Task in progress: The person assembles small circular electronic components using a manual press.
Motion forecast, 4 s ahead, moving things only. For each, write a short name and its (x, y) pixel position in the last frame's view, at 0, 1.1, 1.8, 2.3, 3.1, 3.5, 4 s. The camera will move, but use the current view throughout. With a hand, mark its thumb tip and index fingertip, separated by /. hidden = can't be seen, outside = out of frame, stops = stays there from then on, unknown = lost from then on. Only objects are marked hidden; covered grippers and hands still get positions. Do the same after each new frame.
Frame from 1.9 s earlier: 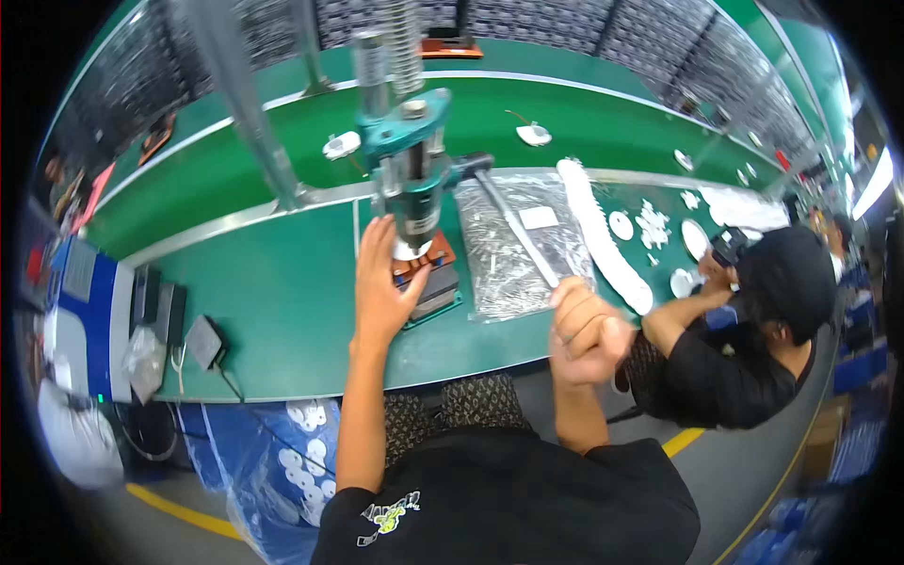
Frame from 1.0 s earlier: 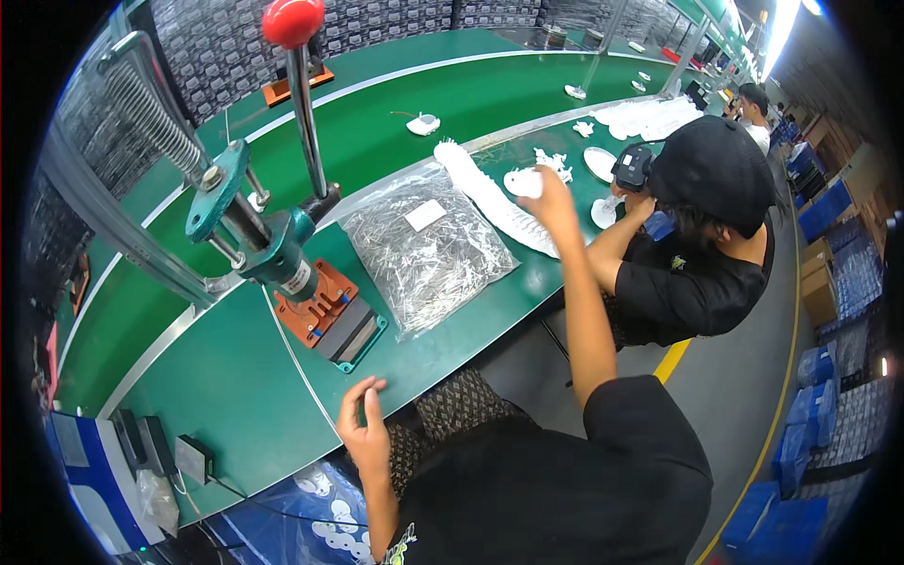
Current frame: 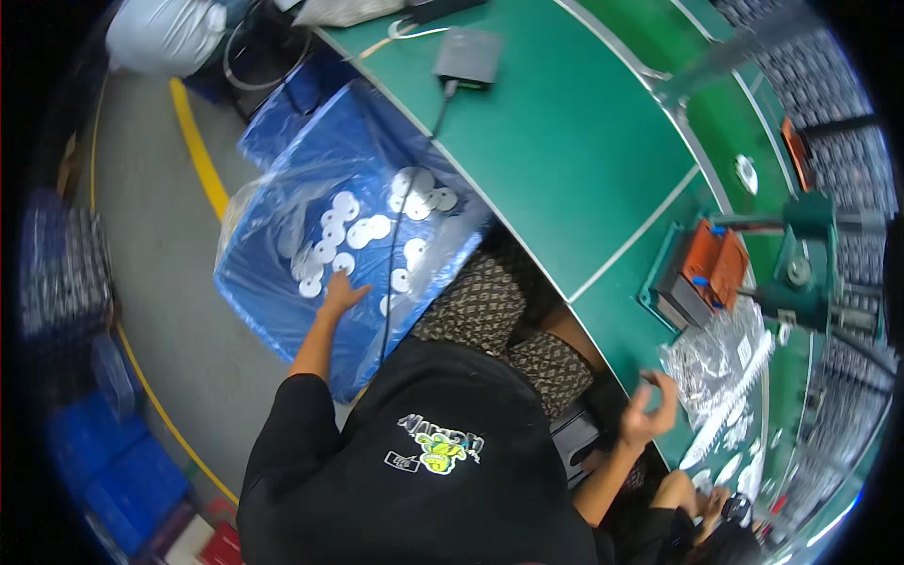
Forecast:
handful of white plastic discs: hidden (331, 265) (322, 272) (350, 260) (348, 159) (589, 122) (600, 120)
left hand: (370, 290)/(343, 268) (344, 277)/(312, 257) (339, 276)/(316, 266) (363, 270)/(337, 252) (359, 175)/(328, 115) (583, 139)/(593, 91) (326, 97)/(329, 89)
right hand: (633, 383)/(651, 372) (602, 347)/(612, 314) (596, 346)/(606, 314) (589, 346)/(600, 313) (573, 333)/(583, 296) (564, 330)/(584, 292) (565, 340)/(584, 299)

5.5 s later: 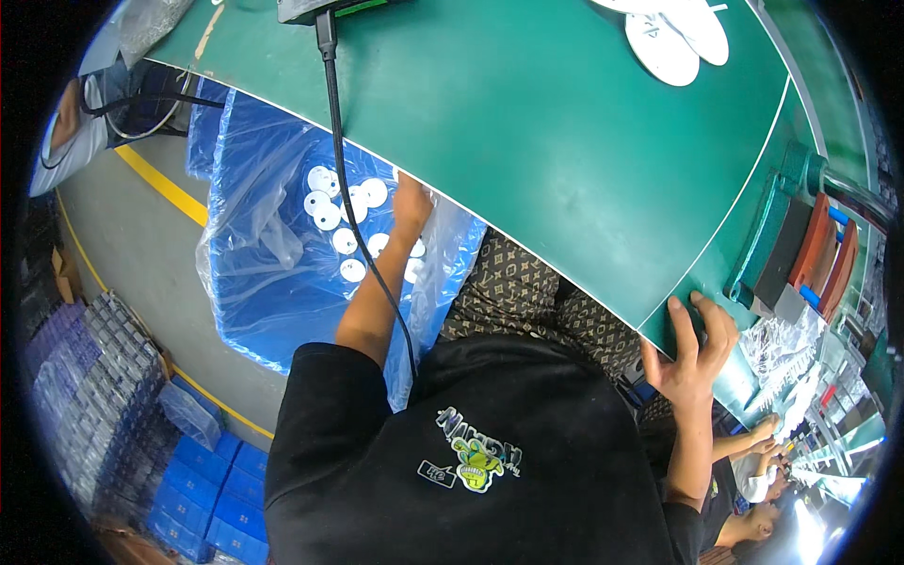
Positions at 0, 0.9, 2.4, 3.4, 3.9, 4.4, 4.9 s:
handful of white plastic discs: hidden (316, 189) (354, 179) (495, 54) (664, 50) stops
left hand: (425, 189)/(418, 170) (333, 191)/(311, 190) (371, 172)/(348, 158) (501, 100)/(456, 11) (636, 80)/outside (359, 271)/(347, 260) (403, 249)/(389, 241)
right hand: (646, 333)/(672, 302) (646, 333)/(667, 300) (649, 337)/(672, 306) (627, 318)/(649, 277) (633, 316)/(657, 276) (651, 312)/(679, 278) (661, 305)/(692, 275)

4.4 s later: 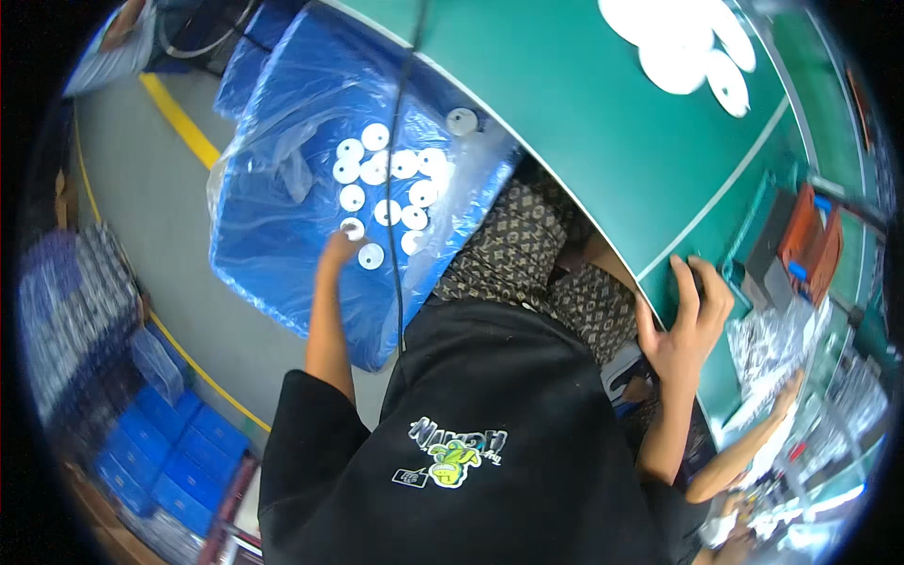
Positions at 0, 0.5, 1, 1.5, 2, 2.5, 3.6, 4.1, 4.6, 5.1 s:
handful of white plastic discs: hidden (391, 214) (433, 197) (424, 188) (445, 170) (442, 177) (443, 153) (404, 172) (422, 202) (420, 201)
left hand: (357, 237)/(347, 224) (404, 223)/(392, 214) (437, 203)/(417, 194) (423, 189)/(417, 186) (452, 178)/(445, 170) (448, 184)/(439, 176) (442, 162)/(431, 146) (406, 181)/(403, 177) (431, 203)/(425, 196) (431, 209)/(422, 200)

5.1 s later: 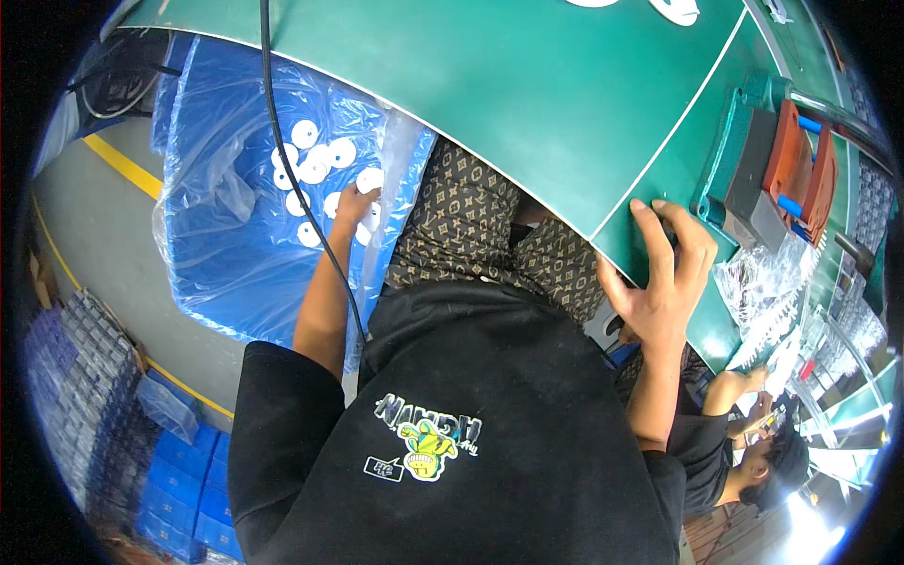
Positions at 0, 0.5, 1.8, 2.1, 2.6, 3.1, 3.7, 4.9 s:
handful of white plastic discs: (367, 186) (359, 192) outside outside outside stops
white plastic disc: hidden hidden hidden hidden outside (662, 230) stops
small metal pin: hidden hidden hidden hidden hidden (719, 284) (653, 248) (646, 242)
left hand: (381, 192)/(370, 185) (367, 194)/(366, 196) outside unknown
right hand: (609, 251)/(634, 205) (607, 251)/(627, 203) (674, 312)/(702, 313) (722, 262)/(734, 262) (731, 287)/(741, 287) (716, 299)/(719, 271) (649, 266)/(664, 258) (643, 253)/(661, 248)

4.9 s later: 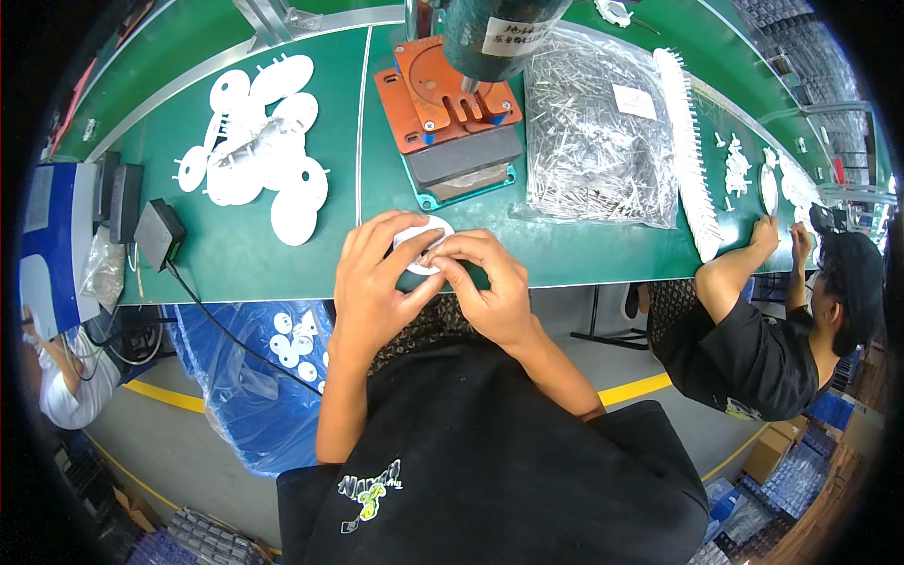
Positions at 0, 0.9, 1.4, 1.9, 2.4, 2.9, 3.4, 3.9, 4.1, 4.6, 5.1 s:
white plastic disc: (422, 244) (442, 88) (455, 89) (444, 76) (484, 227) (689, 123) (707, 125) (707, 125) hidden hidden hidden
white plastic disc: (294, 219) (294, 219) (294, 219) (294, 219) (294, 219) (294, 219) (288, 220) (393, 224) (391, 222) (409, 235) (405, 235)
small metal pin: hidden hidden hidden hidden hidden hidden hidden hidden (542, 219) (431, 238) (416, 242)
left hand: (435, 270)/(432, 235) (466, 142)/(451, 93) (469, 126)/(437, 79) (446, 115)/(435, 64) (467, 228)/(454, 209) (326, 224)/(299, 198) (282, 241)/(280, 228) (387, 221)/(380, 185) (415, 240)/(387, 200) (429, 259)/(426, 229) (428, 260)/(414, 222)
right hand: (438, 263)/(442, 249) (479, 252)/(481, 223) unknown

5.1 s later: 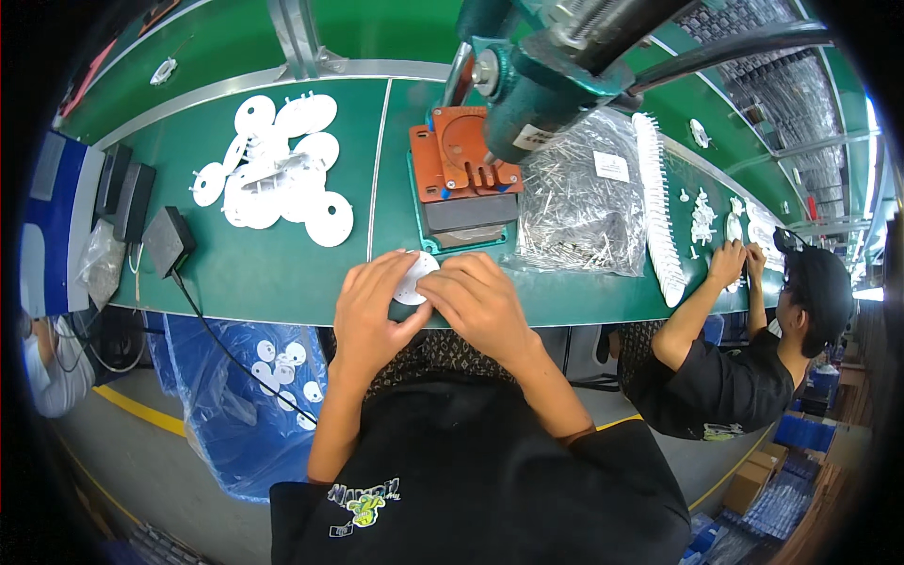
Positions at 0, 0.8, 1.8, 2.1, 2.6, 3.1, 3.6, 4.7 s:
metal press lever with red knob: (734, 48) (734, 48) (748, 116) (693, 31) stops
white plastic disc: (412, 277) (479, 145) (474, 145) (475, 155) (477, 264) (671, 165) (673, 173) (673, 173)
white plastic disc: (329, 219) (329, 219) (329, 219) (329, 219) (329, 219) (329, 219) (362, 252) (424, 270)
left hand: (426, 301)/(418, 266) (487, 209)/(476, 154) (465, 180)/(465, 133) (469, 186)/(468, 150) (482, 280)/(479, 245) (327, 237)/(314, 206) (345, 261)/(353, 244) (425, 295)/(427, 270)
right hand: (431, 300)/(428, 279) (504, 273)/(509, 256) unknown

